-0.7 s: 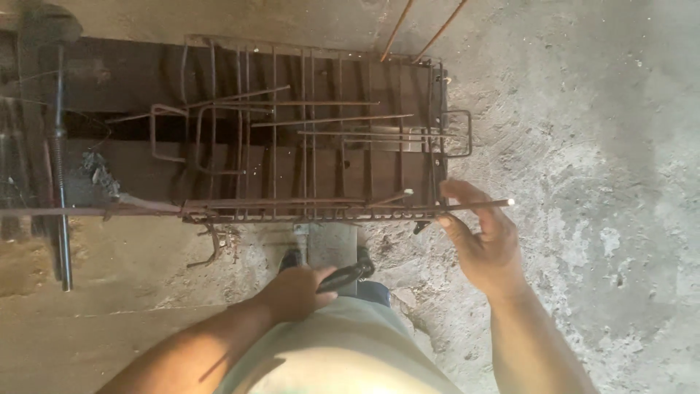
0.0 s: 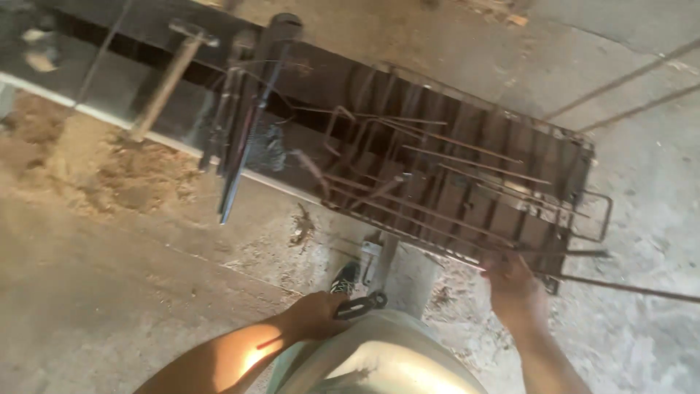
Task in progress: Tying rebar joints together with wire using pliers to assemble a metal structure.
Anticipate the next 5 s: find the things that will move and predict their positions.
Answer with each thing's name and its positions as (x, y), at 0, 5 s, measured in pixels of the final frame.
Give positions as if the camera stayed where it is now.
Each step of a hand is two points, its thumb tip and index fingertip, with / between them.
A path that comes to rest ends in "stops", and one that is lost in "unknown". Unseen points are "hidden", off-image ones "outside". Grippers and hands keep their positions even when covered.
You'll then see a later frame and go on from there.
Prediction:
black long-handled pincer pliers: (357, 308) (309, 163)
left hand: (348, 324)/(350, 312) (160, 176)/(185, 163)
right hand: (494, 265)/(492, 257) (376, 285)/(377, 279)

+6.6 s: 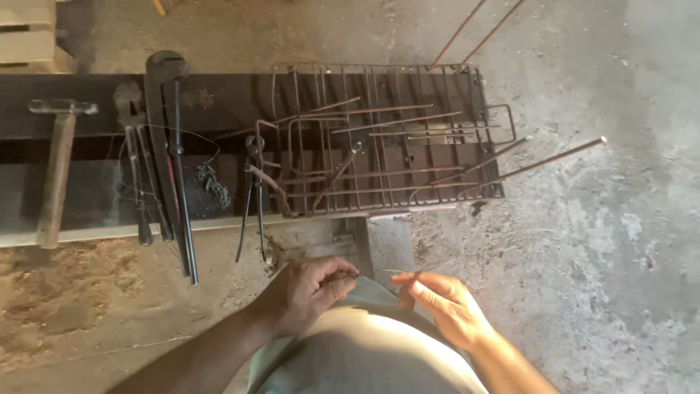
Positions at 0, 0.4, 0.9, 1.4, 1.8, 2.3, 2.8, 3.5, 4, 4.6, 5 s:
short piece of thin tie wire: (380, 273) (407, 273) (426, 273) (417, 276) (413, 275) (416, 268) (417, 268) (409, 266) (407, 265) (409, 272) (403, 271)
left hand: (352, 287)/(356, 282) (392, 274)/(389, 265) (418, 278)/(414, 263) (406, 280)/(412, 272) (400, 280)/(408, 271) (403, 277)/(416, 256) (406, 280)/(419, 244) (396, 274)/(410, 264) (400, 278)/(411, 279) (397, 285)/(405, 286) (387, 292)/(383, 298)
right hand: (413, 285)/(399, 299) (448, 290)/(427, 285) (460, 294)/(442, 289) (444, 290)/(435, 279) (440, 288)/(427, 295) (440, 277)/(429, 290) (439, 276)/(425, 279) (432, 274)/(422, 283) (432, 270)/(415, 266) (418, 278)/(410, 275) (412, 274)/(404, 267)

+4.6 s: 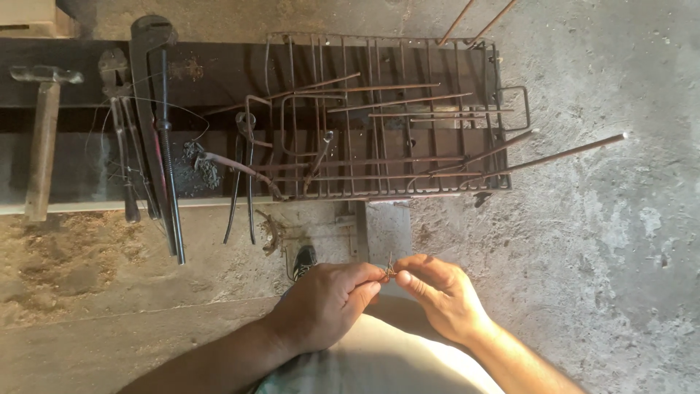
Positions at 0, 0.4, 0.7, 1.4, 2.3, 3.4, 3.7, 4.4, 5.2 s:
short piece of thin tie wire: (390, 270) (385, 269) (383, 270) (381, 282) (392, 265) (384, 265) (378, 265) (375, 254) (370, 273)
curved length of thin tie wire: hidden hidden hidden hidden hidden hidden hidden (207, 263) (88, 183)
left hand: (374, 286)/(383, 286) (365, 290)/(360, 297) (366, 289)/(357, 301) (382, 283)/(383, 303) (370, 262)/(381, 260) (367, 269)/(373, 285) (356, 269)/(354, 284) (301, 280)/(301, 280) (106, 215)/(122, 194)
right hand: (400, 277)/(394, 271) (393, 272)/(387, 263) (390, 273)/(387, 265) (385, 287)/(392, 281) (403, 264)/(400, 270) (386, 274)/(390, 251) (395, 267)/(388, 272) (383, 256)/(377, 256) (377, 287)/(372, 274)

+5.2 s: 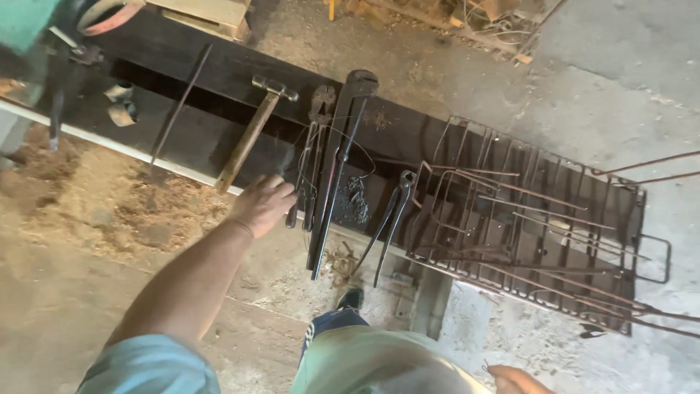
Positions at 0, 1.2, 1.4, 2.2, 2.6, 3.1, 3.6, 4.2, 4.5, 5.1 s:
short piece of thin tie wire: (487, 367) (472, 354) (496, 361) outside outside outside outside outside outside outside
curved length of thin tie wire: (273, 182) (326, 149) (326, 149) hidden hidden hidden hidden hidden hidden hidden
left hand: (270, 212)/(290, 200) (465, 362)/(473, 355) (504, 372)/(505, 364) outside outside outside outside outside outside outside
right hand: (497, 386)/(486, 368) (488, 371)/(476, 357) (511, 381)/(499, 370) outside outside outside outside outside outside outside

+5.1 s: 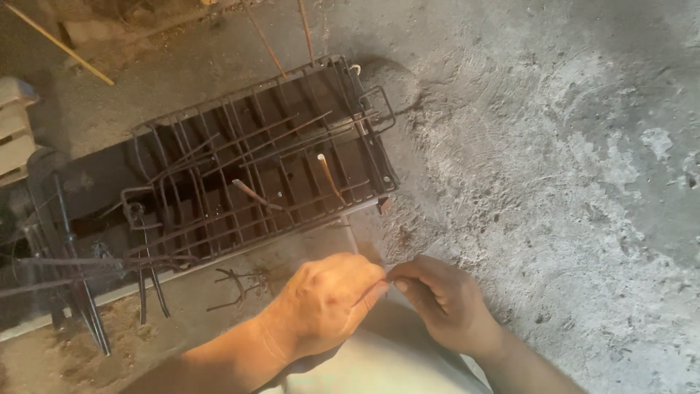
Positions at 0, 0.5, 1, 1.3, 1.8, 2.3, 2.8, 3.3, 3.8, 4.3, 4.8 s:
short piece of thin tie wire: (389, 281) (382, 280) (389, 272) (390, 268) (386, 265) (392, 265) (380, 277) (301, 287) (213, 326) (186, 338) (257, 303)
left hand: (381, 288)/(373, 287) (378, 283)/(350, 300) (378, 273)/(374, 280) (371, 277)/(372, 284) (377, 272)/(356, 290) (383, 265)/(376, 271) (367, 268)/(373, 268) (289, 296)/(272, 307) (180, 324)/(198, 320) (163, 348)/(169, 350) (262, 314)/(260, 329)
right hand: (402, 281)/(390, 279) (381, 286)/(379, 284) (395, 281)/(389, 258) (393, 268)/(388, 269) (394, 273)/(392, 266) (406, 287)/(401, 267) (381, 289)/(387, 294) (316, 283)/(319, 296) (221, 338)/(236, 336) (202, 326)/(206, 325) (263, 303)/(265, 287)

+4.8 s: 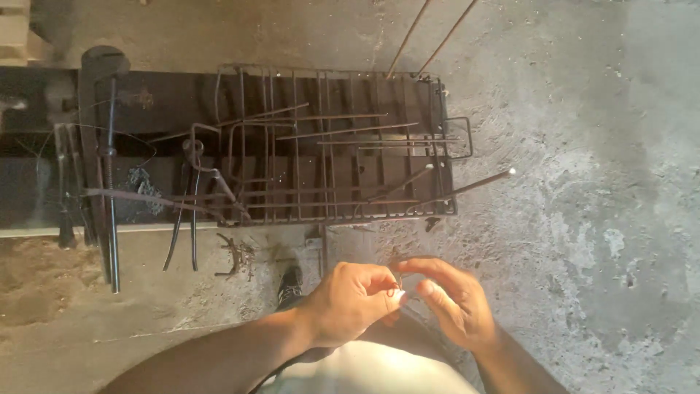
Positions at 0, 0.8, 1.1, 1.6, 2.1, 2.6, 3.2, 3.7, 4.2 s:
short piece of thin tie wire: (397, 285) (389, 293) (375, 292) (362, 279) (359, 252) (371, 273) (351, 310) (361, 297) (356, 296)
left hand: (401, 296)/(394, 310) (381, 317)/(359, 316) (383, 315)/(347, 322) (364, 294)/(342, 299) (359, 260)/(342, 272) (347, 248)/(343, 263) (356, 323)/(324, 324) (328, 314)/(323, 316) (329, 325)/(339, 316)
right hand: (417, 286)/(401, 271) (399, 305)/(398, 293) (386, 306)/(382, 298) (366, 291)/(365, 277) (373, 255)/(361, 254) (379, 261)/(370, 265) (360, 321)/(351, 315) (373, 308)/(375, 312) (362, 306)/(362, 312)

